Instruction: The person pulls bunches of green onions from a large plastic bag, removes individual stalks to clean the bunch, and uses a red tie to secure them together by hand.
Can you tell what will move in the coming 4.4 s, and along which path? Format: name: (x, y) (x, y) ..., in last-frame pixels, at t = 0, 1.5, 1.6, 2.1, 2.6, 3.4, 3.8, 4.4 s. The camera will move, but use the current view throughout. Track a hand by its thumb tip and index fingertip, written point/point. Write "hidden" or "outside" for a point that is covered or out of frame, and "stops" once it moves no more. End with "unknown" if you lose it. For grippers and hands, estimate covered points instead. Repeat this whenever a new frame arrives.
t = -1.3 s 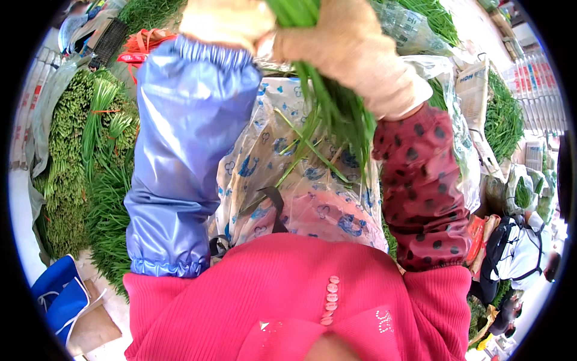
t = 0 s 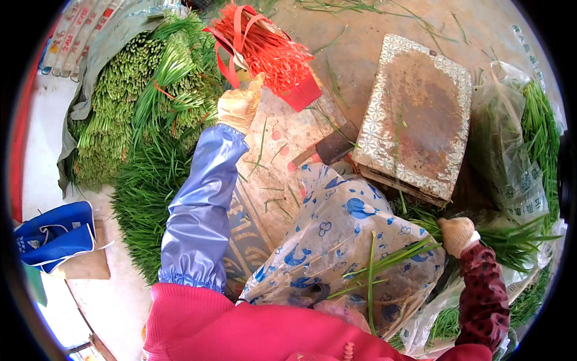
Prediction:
bunch of green onions: (473, 238) (457, 217) (459, 219) (446, 215) (453, 160) (469, 199) stops
large clear plastic bag of green onions: (451, 316) (451, 316) (451, 316) (451, 316) (451, 316) (451, 316) (451, 316) (468, 320)
short green onion scrap: hidden (436, 112) (436, 112) (444, 102) hidden hidden hidden hidden
left hand: (256, 92)/(261, 74) (436, 94)/(430, 92) (425, 75)/(424, 69) (429, 73)/(429, 68) (372, 111)/(366, 103) (360, 133)/(369, 110) (460, 235)/(472, 220) (448, 270)/(462, 263)
right hand: (445, 232)/(443, 223) (447, 207)/(445, 190) (448, 208)/(446, 193) (438, 207)/(437, 194) (448, 157)/(451, 133) (443, 284)/(461, 276) (450, 318)/(452, 314) (480, 325)/(479, 323)

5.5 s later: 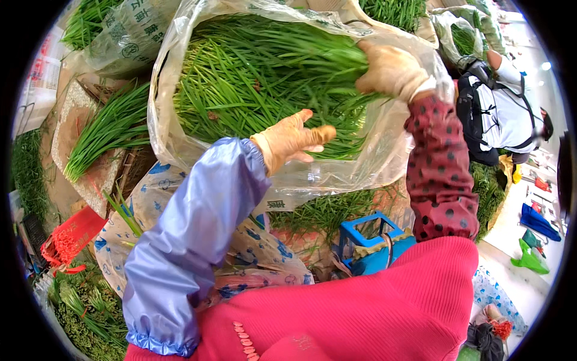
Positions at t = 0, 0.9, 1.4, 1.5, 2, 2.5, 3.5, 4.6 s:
bunch of green onions: (311, 59) (288, 97) (283, 98) (283, 98) (277, 105) (274, 111) (304, 98) (286, 54)
left hand: (330, 134)/(315, 115) (284, 107)/(288, 106) (289, 105)/(298, 105) (286, 102)/(294, 102) (268, 106)/(287, 107) (258, 116)/(289, 119) (325, 223)/(307, 146) (226, 130)/(168, 61)
right hand: (366, 85)/(365, 55) (323, 121)/(322, 116) (321, 137)/(321, 124) (342, 123)/(344, 114) (347, 77)/(350, 73) (339, 71)/(342, 69) (302, 142)/(297, 80) (265, 27)/(268, 21)

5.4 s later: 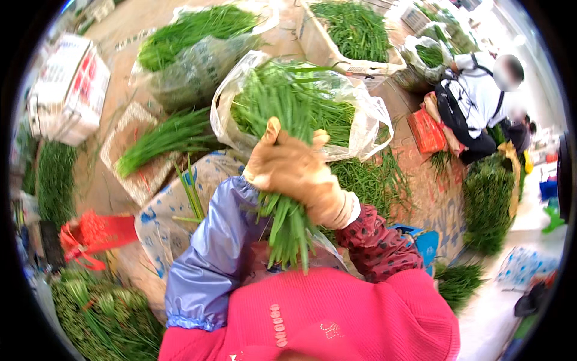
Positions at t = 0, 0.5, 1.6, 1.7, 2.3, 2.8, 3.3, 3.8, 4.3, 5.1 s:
bunch of green onions: (287, 153) (286, 136) (287, 186) (274, 186) (263, 177) (267, 192) (279, 193) (278, 193) (280, 191) (264, 193)
left hand: (273, 125)/(309, 126) (292, 161)/(295, 161) (275, 222)/(283, 214) (258, 224)/(269, 215) (251, 219)/(260, 202) (241, 227)/(252, 210) (250, 224)/(263, 206) (253, 216)/(264, 194) (257, 211)/(267, 175) (233, 198)/(267, 169)
right hand: (277, 195)/(263, 179) (291, 156)/(291, 136) (410, 130)/(403, 128) (421, 140)/(414, 136) (297, 185)/(293, 157) (374, 168)/(376, 165) (347, 153)/(345, 144) (362, 172)/(362, 164) (331, 174)/(338, 165) (362, 162)/(359, 162)

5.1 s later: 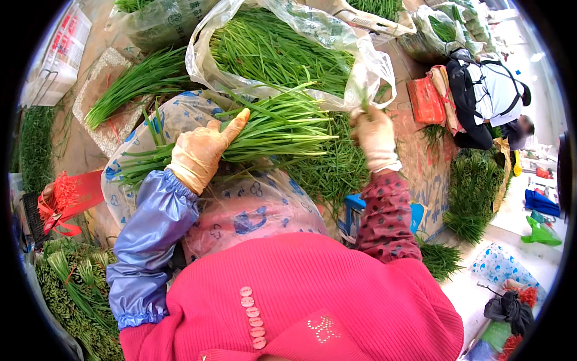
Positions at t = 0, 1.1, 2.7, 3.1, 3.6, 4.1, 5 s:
bunch of green onions: (243, 140) (261, 153) (222, 97) (233, 93) (227, 104) (224, 116) (206, 112)
left hand: (207, 144)/(249, 112) (213, 143)/(263, 124) (194, 119)/(206, 76) (209, 121)/(213, 74) (195, 147)/(206, 117) (200, 159)/(211, 135) (193, 165)/(201, 154)
right hand: (359, 117)/(356, 117) (342, 106)/(331, 94) (268, 133)/(262, 123) (311, 107)/(295, 108) (372, 132)/(383, 114) (299, 97)/(290, 37) (360, 72)/(357, 56)

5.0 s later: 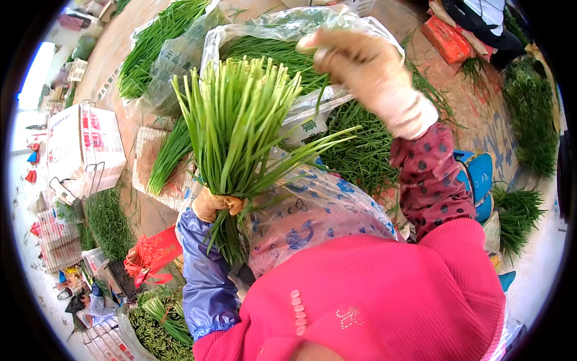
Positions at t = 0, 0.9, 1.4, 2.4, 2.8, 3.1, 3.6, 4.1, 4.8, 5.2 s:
bunch of green onions: (234, 153) (221, 154) (242, 127) (304, 151) (306, 156) (293, 164) (279, 163) (381, 4) (302, 140) (273, 169)
left hand: (241, 200)/(245, 188) (228, 206)/(246, 175) (250, 196)/(267, 171) (307, 205)/(302, 176) (304, 214)/(294, 156) (258, 210)/(232, 148) (268, 144)/(270, 125) (266, 139)/(248, 105) (271, 152)/(276, 84) (226, 155)/(260, 101)
right hand: (324, 59)/(313, 46) (406, 76)/(409, 72) (340, 131)/(278, 65) (329, 96)/(282, 57) (321, 88)/(278, 77) (309, 87)/(280, 76) (258, 141)/(245, 90) unknown

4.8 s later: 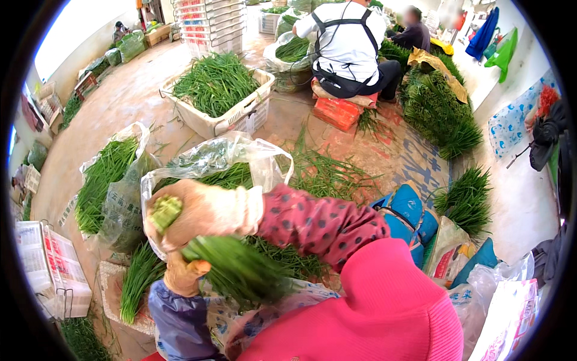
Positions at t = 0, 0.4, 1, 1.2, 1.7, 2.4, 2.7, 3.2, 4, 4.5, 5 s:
bunch of green onions: (221, 257) (210, 280) (147, 280) (144, 309) (132, 325) (121, 338) (121, 271) (138, 287) (146, 270) stops
large clear plastic bag of green onions: (216, 180) (216, 180) (216, 180) (216, 180) (216, 180) (216, 180) (216, 180) (216, 180) (216, 180) (216, 180) (213, 196)
left hand: (202, 269)/(196, 223) (177, 276)/(190, 236) (99, 280)/(87, 261) (99, 321)/(81, 301) (104, 323)/(106, 316) outside (146, 360)/(142, 356) (161, 330)/(154, 325) (155, 315)/(127, 298) (143, 314)/(111, 290) (145, 273)/(133, 245)
right hand: (170, 247)/(156, 233) (160, 260)/(130, 240) (184, 271)/(161, 250) (247, 253)/(240, 247) (146, 323)/(107, 290) (122, 333)/(111, 337) (120, 272)/(108, 274) (146, 294)/(126, 289) (143, 290)/(131, 285) (232, 200)/(228, 201) (220, 121)/(216, 114)

